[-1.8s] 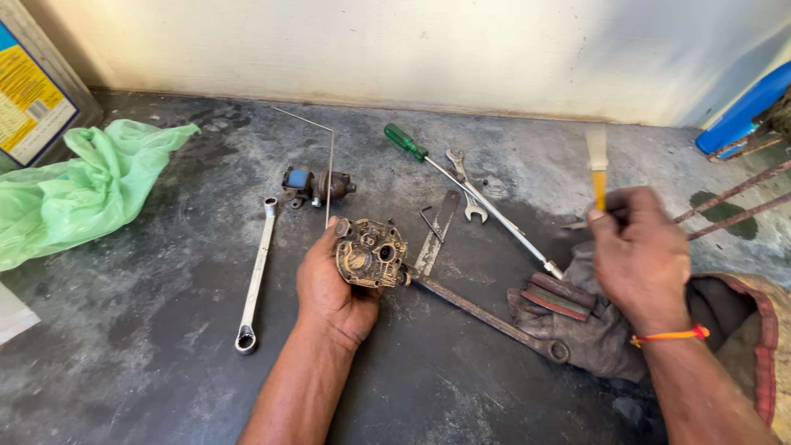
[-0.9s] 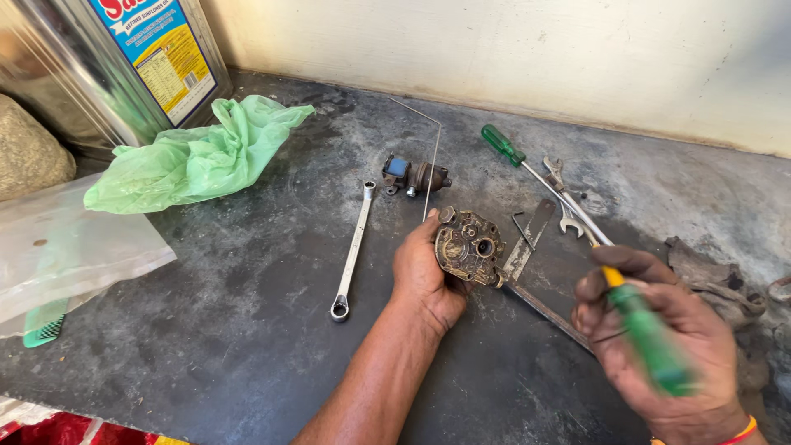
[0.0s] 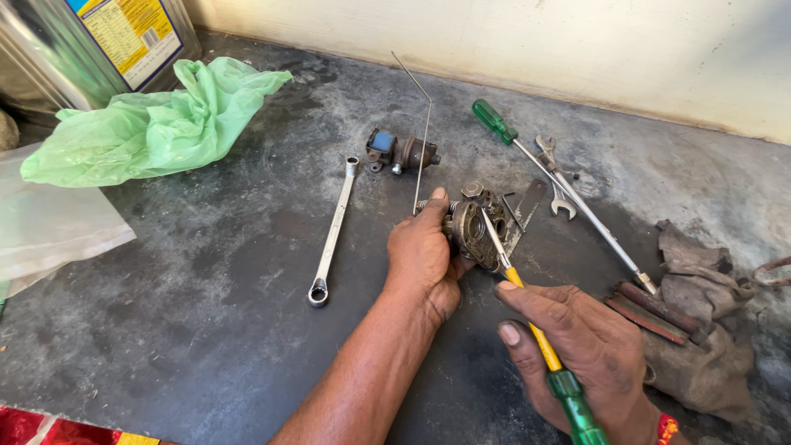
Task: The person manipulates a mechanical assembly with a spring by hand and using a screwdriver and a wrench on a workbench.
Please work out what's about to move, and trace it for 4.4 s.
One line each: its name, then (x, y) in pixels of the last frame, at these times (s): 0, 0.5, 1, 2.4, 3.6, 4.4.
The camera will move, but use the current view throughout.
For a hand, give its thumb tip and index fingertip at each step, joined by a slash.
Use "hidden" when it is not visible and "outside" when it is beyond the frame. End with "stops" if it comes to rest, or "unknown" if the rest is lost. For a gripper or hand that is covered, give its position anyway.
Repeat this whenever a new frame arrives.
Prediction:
metal mechanical assembly with spring and wire arm: (472, 230) (472, 225) (476, 226) (454, 247) (447, 254) (466, 288)
yellow-shaft screwdriver with green handle: (534, 331) (527, 337) (524, 334) (595, 348) (639, 350) (669, 335)
left hand: (437, 192)/(449, 207) (437, 194)/(450, 209) (441, 192)/(452, 208) (453, 202)/(468, 214) (451, 205)/(471, 214) (494, 225)/(508, 242)
right hand: (506, 322)/(508, 286) (494, 328)/(502, 292) (490, 318)/(496, 282) (566, 348)/(550, 317) (587, 340)/(559, 311) (613, 334)/(602, 309)

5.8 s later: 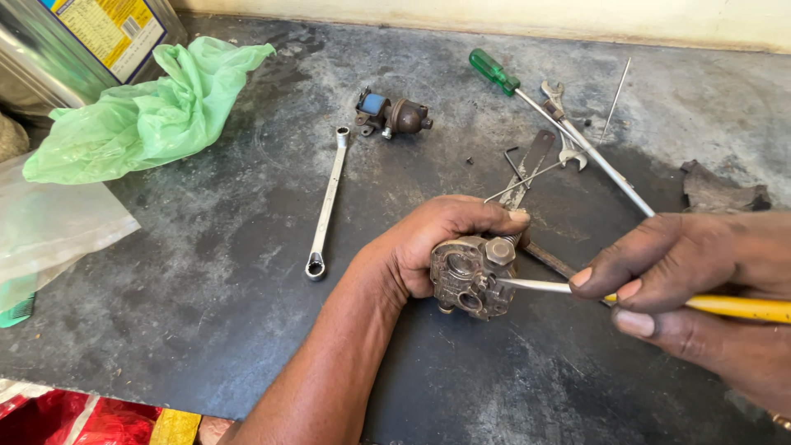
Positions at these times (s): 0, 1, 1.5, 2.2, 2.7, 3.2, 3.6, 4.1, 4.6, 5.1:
metal mechanical assembly with spring and wire arm: (475, 274) (510, 203) (504, 198) (505, 191) (501, 194) (503, 193) (506, 198) (496, 203) (505, 207) (503, 204)
yellow-shaft screwdriver with green handle: (704, 304) (542, 333) (549, 318) (566, 328) (559, 316) (551, 317) (603, 317) (685, 305) (668, 300) (650, 300)
left hand: (516, 212)/(522, 228) (485, 157)/(497, 179) (490, 165)/(490, 179) (477, 162)/(484, 176) (473, 162)/(479, 179) (475, 162)/(482, 181) (479, 160)/(486, 180) (473, 156)/(490, 168) (481, 158)/(490, 173) (480, 158)/(485, 175)
right hand: (624, 313)/(627, 306) (520, 299)/(514, 288) (528, 273)/(515, 249) (532, 286)/(528, 266) (537, 274)/(527, 255) (525, 278)/(520, 254) (556, 273)/(561, 260) (612, 253)/(626, 245) (597, 243)/(606, 234) (585, 247)/(596, 243)

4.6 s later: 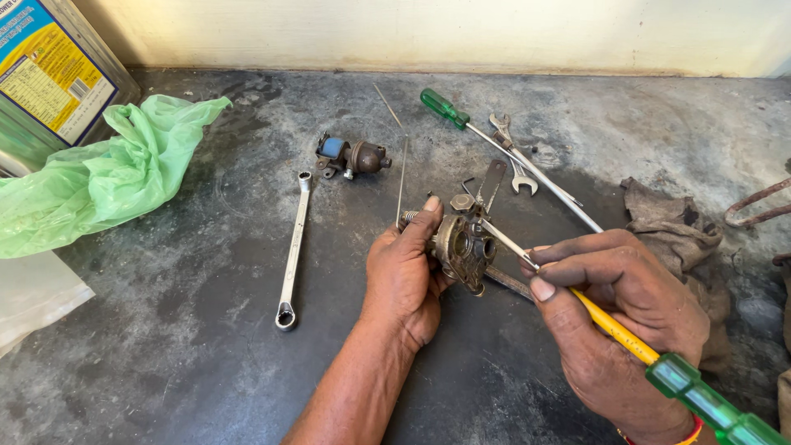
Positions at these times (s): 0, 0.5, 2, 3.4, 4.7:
metal mechanical assembly with spring and wire arm: (460, 245) (458, 243) (452, 253) (415, 246) (416, 251)
yellow-shaft screwdriver with green handle: (612, 329) (596, 330) (616, 348) (663, 235) (605, 231)
rusty ring wrench: (512, 284) (512, 284) (512, 284) (512, 284) (606, 267)
left hand: (431, 201)/(442, 214) (430, 201)/(437, 216) (427, 209)/(445, 203) (456, 233)/(426, 187) (457, 288)/(425, 206)
right hand: (544, 278)/(550, 270) (534, 283)/(542, 279) (537, 304)/(546, 303) (677, 228)/(664, 209) (571, 234)/(563, 215)

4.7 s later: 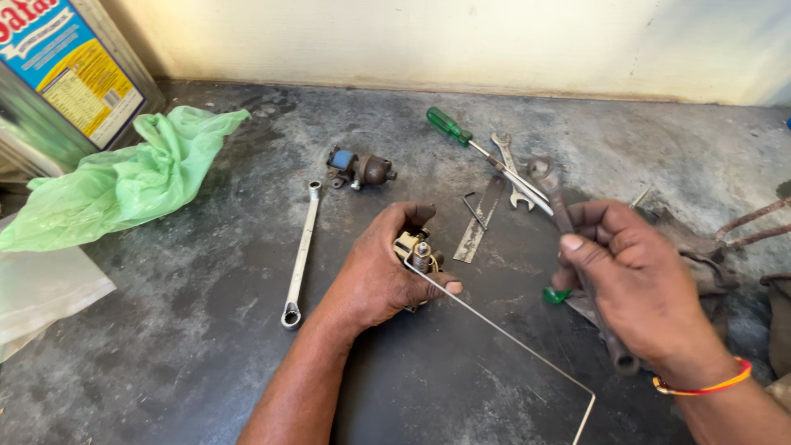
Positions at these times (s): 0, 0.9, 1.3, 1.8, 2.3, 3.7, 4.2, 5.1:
metal mechanical assembly with spring and wire arm: (418, 257) (460, 289) (453, 271) (442, 249) (452, 257) (460, 274) (448, 249) (457, 269)
rusty ring wrench: (581, 266) (552, 265) (537, 290) (545, 275) (678, 265) (516, 295) (495, 290) (523, 276)
left hand: (456, 292)/(427, 216) (459, 305)/(466, 279) (465, 293)/(458, 272) (460, 265)/(441, 244) (465, 271)/(452, 252) (464, 285)/(459, 263) (459, 258)/(449, 240) (465, 280)/(455, 261)
right hand: (563, 243)/(556, 226) (523, 301)/(515, 273) (516, 292)/(520, 285) (551, 283)/(532, 289) (682, 215)/(672, 257) (494, 302)/(493, 287) (497, 281)/(480, 286) (493, 288)/(486, 272)

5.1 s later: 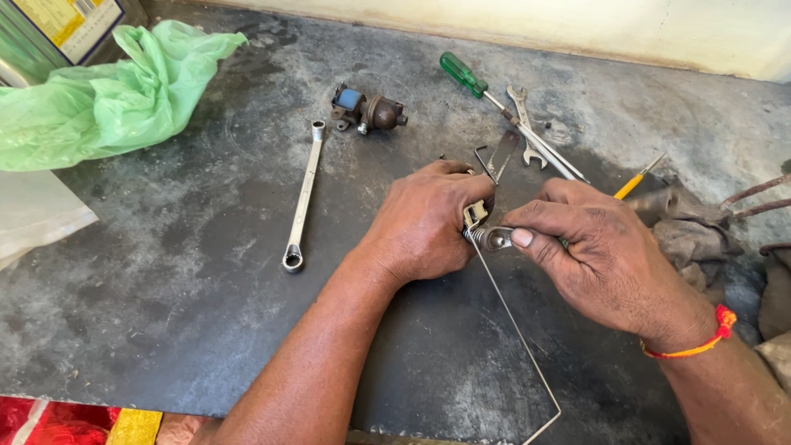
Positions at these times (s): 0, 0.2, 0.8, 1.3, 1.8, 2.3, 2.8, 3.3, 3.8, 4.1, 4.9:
metal mechanical assembly with spring and wire arm: (475, 220) (473, 210) (476, 215) (464, 191) (471, 205) (454, 187) (446, 183) (465, 200) (473, 213) (473, 221) (473, 193)
rusty ring wrench: (575, 222) (564, 225) (561, 230) (528, 231) (559, 221) (519, 237) (637, 240) (695, 235) (594, 243) (583, 191) (597, 339)
dirty grey-brown rag: (692, 241) (692, 241) (692, 241) (692, 241) (692, 241) (692, 241) (665, 289) (720, 192) (700, 217) stops
left hand: (481, 232)/(474, 211) (480, 229)/(475, 206) (481, 228)/(472, 205) (485, 200)/(468, 185) (475, 222)/(474, 196) (466, 200)/(453, 185) (468, 201)/(448, 182) (472, 215)/(466, 191) (470, 228)/(471, 201) (474, 229)/(472, 207) (480, 205)/(478, 187)
right hand: (516, 241)/(509, 224) (520, 231)/(513, 216) (520, 233)/(523, 232) (506, 217)/(493, 233) (517, 221)/(521, 222) (489, 244)/(474, 229) (620, 267)/(623, 219) (592, 191)/(601, 203) (530, 243)/(523, 234) (516, 240)/(505, 221) (480, 382)/(483, 378)

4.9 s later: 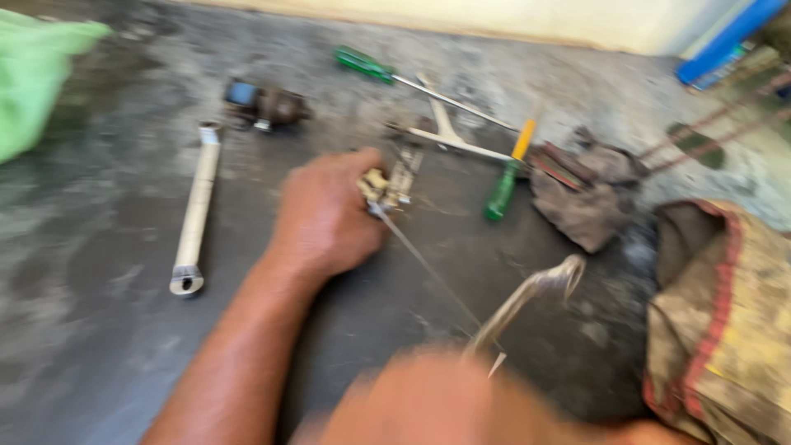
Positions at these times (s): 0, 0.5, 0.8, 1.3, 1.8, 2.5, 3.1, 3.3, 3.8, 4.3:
metal mechanical assembly with spring and wire arm: (376, 190) (372, 196) (375, 203) (377, 207) (378, 215) (374, 205) (372, 199) (370, 199) (375, 209) (370, 200)
rusty ring wrench: (494, 328) (617, 367) (502, 212) (495, 180) (480, 189) (490, 204) (439, 222) (436, 238) (472, 184) (447, 233)
left hand: (384, 202)/(379, 183) (389, 204)/(369, 191) (377, 218)/(374, 196) (375, 226)/(369, 200) (382, 228)/(371, 206) (377, 216)/(368, 195) (385, 213)/(371, 190) (377, 214)/(366, 196) (376, 224)/(371, 197) (373, 215)/(368, 192)
right hand: (383, 397)/(390, 390) (421, 341)/(420, 324) (419, 231)/(421, 218) (427, 227)/(426, 214) (412, 229)/(411, 213) (432, 228)/(424, 217) (405, 221)/(400, 225) (408, 226)/(393, 237) (407, 221)/(406, 205) (426, 222)/(414, 235)

